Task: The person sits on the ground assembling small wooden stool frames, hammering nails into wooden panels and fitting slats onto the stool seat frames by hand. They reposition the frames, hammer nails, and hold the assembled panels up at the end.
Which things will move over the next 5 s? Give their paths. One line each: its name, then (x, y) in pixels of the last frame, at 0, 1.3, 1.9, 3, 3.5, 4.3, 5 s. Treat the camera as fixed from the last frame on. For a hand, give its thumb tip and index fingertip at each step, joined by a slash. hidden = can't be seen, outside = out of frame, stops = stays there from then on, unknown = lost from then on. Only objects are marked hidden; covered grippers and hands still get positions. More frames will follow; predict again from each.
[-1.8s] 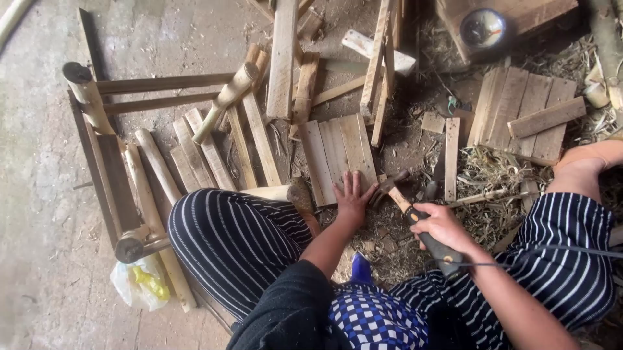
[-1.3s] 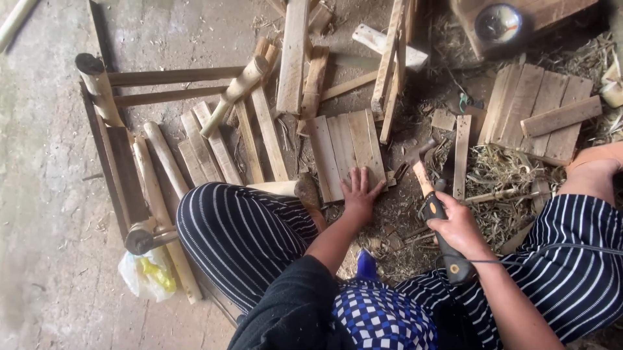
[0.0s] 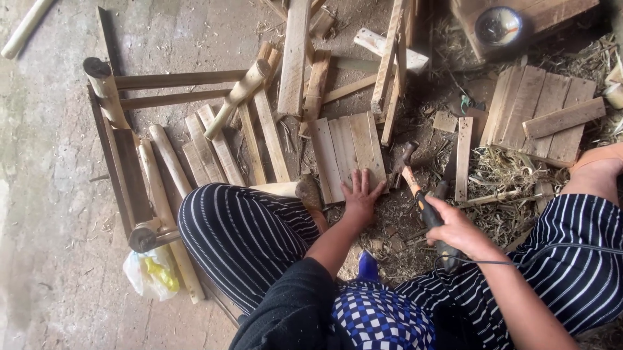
claw hammer with black grip: (422, 199) (463, 173) (436, 192) (425, 206) (432, 203) (433, 192) (444, 205)
right hand: (428, 242)/(424, 200) (496, 182)/(486, 181) (451, 245)/(450, 221) (426, 228)/(424, 222) (451, 232)/(439, 211) (453, 210)/(452, 218) (458, 241)/(462, 197)

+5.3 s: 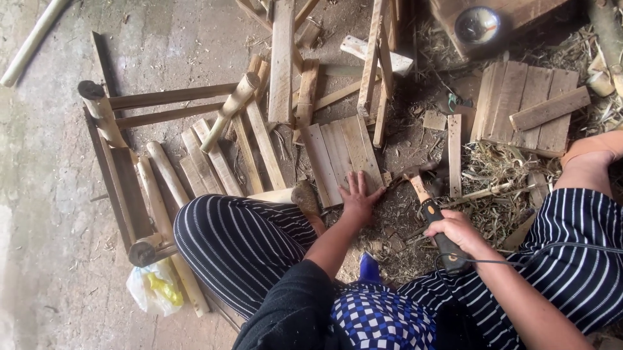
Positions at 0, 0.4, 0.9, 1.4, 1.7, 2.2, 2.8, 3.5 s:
claw hammer with black grip: (428, 206) (417, 199) (428, 203) (429, 208) (437, 209) (510, 183) (479, 181) (476, 187)
left hand: (369, 223)/(382, 187) (367, 219)/(382, 186) (377, 220)/(383, 189) (381, 204)/(378, 189) (389, 185)/(390, 176) (399, 221)/(388, 228) (360, 266)/(350, 272) (375, 295)/(382, 276)
right hand: (427, 233)/(428, 229) (417, 231)/(418, 224) (429, 236)/(426, 223) (432, 246)/(428, 225) (438, 246)/(434, 226) (491, 201)/(499, 194) (455, 201)/(461, 199) (420, 173)/(420, 175)

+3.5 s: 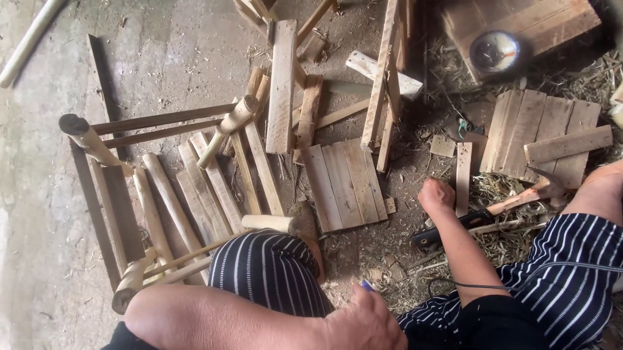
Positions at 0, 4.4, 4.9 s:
right hand: (432, 191)/(432, 193) (520, 78)/(518, 66) (439, 171)/(432, 160)

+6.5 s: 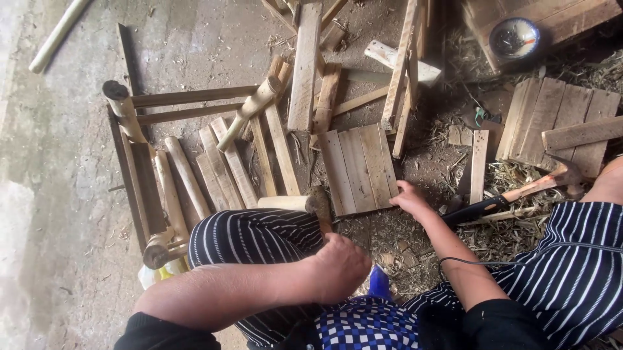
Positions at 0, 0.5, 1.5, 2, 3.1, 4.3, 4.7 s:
slatted wooden stool seat panel: (359, 170) (358, 167) (352, 163) (392, 169) (418, 212) (383, 176) (391, 183)
left hand: (354, 278)/(350, 261) (346, 263)/(342, 254) (338, 250)/(337, 240) (342, 155)/(342, 144) (366, 173)/(373, 161) (343, 175)/(342, 177) (351, 185)/(344, 191)
right hand: (393, 202)/(396, 184) (397, 194)/(393, 184) (383, 188)/(386, 185) (430, 176)/(437, 182) (479, 187)/(469, 184) (432, 210)/(430, 188) (432, 202)/(440, 190)

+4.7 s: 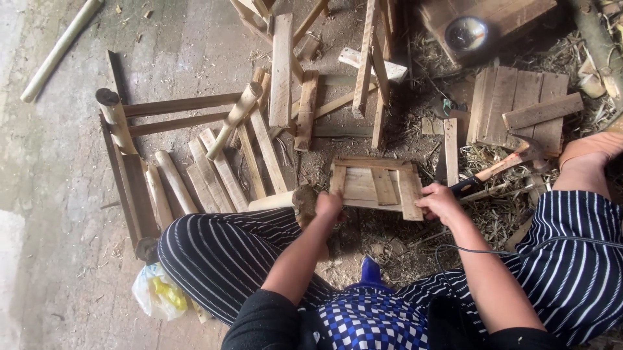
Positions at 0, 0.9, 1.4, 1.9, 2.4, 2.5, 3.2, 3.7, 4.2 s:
claw hammer with black grip: (481, 177) (481, 177) (482, 173) (488, 175) (455, 188) (446, 195) (446, 196) (440, 200) (449, 200)
slatted wooden stool seat panel: (375, 186) (368, 154) (370, 152) (369, 155) stops
left hand: (337, 192)/(332, 199) (343, 174)/(334, 184) (348, 179)/(341, 176) (355, 172)/(350, 177) (359, 172)/(356, 176) (360, 174)/(357, 176) stops
right hand: (416, 201)/(423, 189) (409, 176)/(421, 156) (448, 184)/(467, 192) (473, 174)/(478, 176) (443, 189)/(446, 192) (443, 192)/(440, 201) (433, 195)/(438, 195) (435, 194)/(432, 202) (453, 190)/(441, 199)

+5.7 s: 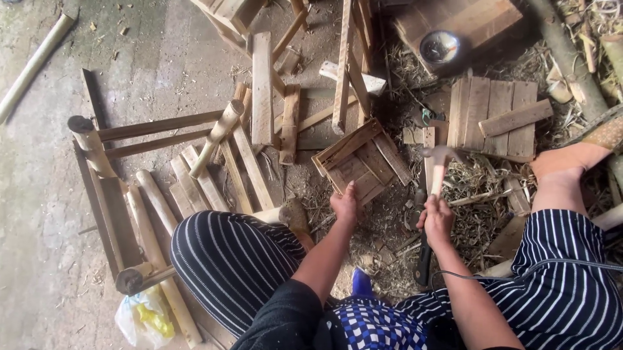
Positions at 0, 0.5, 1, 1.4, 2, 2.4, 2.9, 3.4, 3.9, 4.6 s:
claw hammer with black grip: (433, 202) (433, 204) (440, 202) (446, 203) (441, 202) (435, 202) (440, 203) (445, 202) (437, 205) (429, 207)
slatted wooden stool seat panel: (362, 164) (365, 166) (365, 166) (368, 168) (367, 172) (367, 183) (377, 184) (374, 189) (382, 222) (338, 203)
left hand: (353, 184)/(350, 188) (358, 182)/(356, 189) (359, 181)/(358, 188) (359, 174)/(359, 182) (353, 193)/(349, 189) (354, 207)/(347, 213) (347, 192)/(328, 178) (354, 201)/(342, 192) (377, 230)/(361, 228) (329, 212)/(315, 214)
right hand: (431, 195)/(424, 207) (430, 195)/(424, 209) (442, 191)/(433, 201) (453, 191)/(440, 201) (445, 193)/(434, 203) (438, 191)/(429, 203) (439, 193)/(431, 204) (442, 195)/(436, 206) (432, 195)/(427, 206) (421, 197)/(418, 209)

